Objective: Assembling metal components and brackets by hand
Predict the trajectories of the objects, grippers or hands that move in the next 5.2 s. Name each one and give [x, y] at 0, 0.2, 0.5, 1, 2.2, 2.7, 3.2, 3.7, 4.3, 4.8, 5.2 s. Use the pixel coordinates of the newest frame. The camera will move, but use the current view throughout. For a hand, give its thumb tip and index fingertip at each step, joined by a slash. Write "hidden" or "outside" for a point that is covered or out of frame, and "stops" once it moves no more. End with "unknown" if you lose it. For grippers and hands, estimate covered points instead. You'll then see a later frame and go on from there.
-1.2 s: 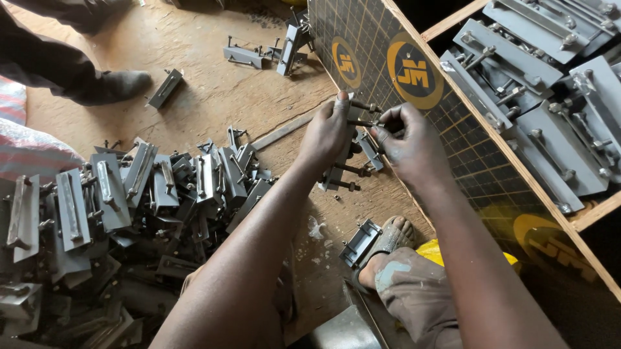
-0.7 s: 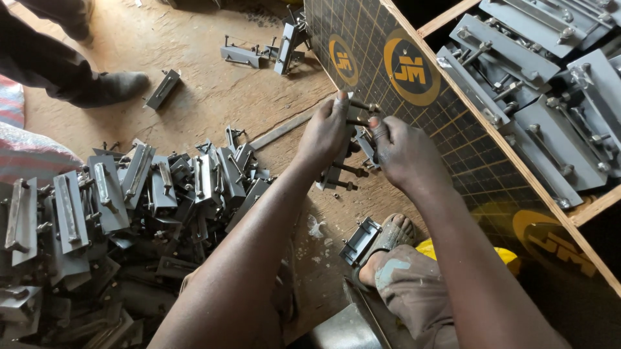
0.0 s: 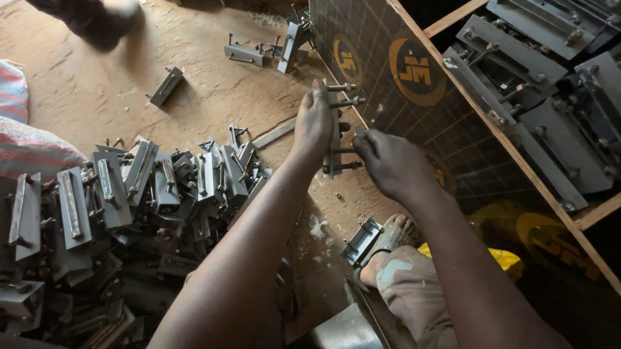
grey metal bracket with bolts and nuts: [334, 131] [333, 130] [334, 131] [333, 136] [330, 126] [324, 118] [328, 119] [325, 117] [326, 118] stops
left hand: [311, 81]/[324, 98] [311, 80]/[322, 96] [313, 81]/[326, 96] [328, 83]/[337, 104] [294, 77]/[318, 92] [284, 81]/[317, 91] [286, 76]/[318, 92] [281, 83]/[319, 90] [285, 81]/[321, 89] [282, 80]/[319, 88] [290, 74]/[322, 88]
right hand: [358, 144]/[365, 152] [358, 151]/[364, 148] [357, 160]/[362, 149] [350, 166]/[357, 164] [352, 142]/[352, 132] [354, 143]/[355, 139] [349, 135]/[351, 145] [346, 149]/[346, 126] [344, 144]/[352, 139] [343, 150]/[350, 139] [344, 144]/[357, 143]

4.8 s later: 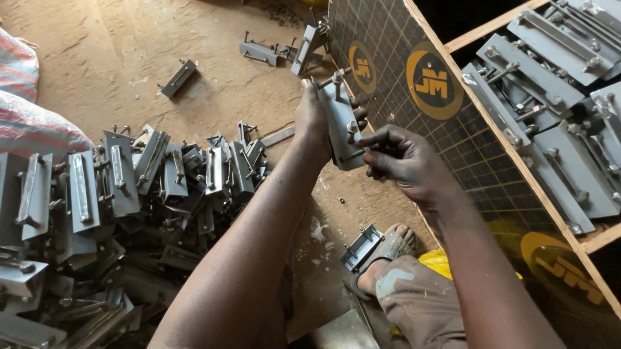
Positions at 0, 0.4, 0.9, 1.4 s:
grey metal bracket with bolts and nuts: [343, 123] [347, 126] [351, 132] [363, 142]
left hand: [303, 82]/[339, 92] [315, 76]/[343, 93] [327, 77]/[353, 100] [363, 83]/[375, 111]
right hand: [362, 156]/[369, 146] [363, 150]/[376, 150] [354, 153]/[366, 136] [390, 124]/[403, 103]

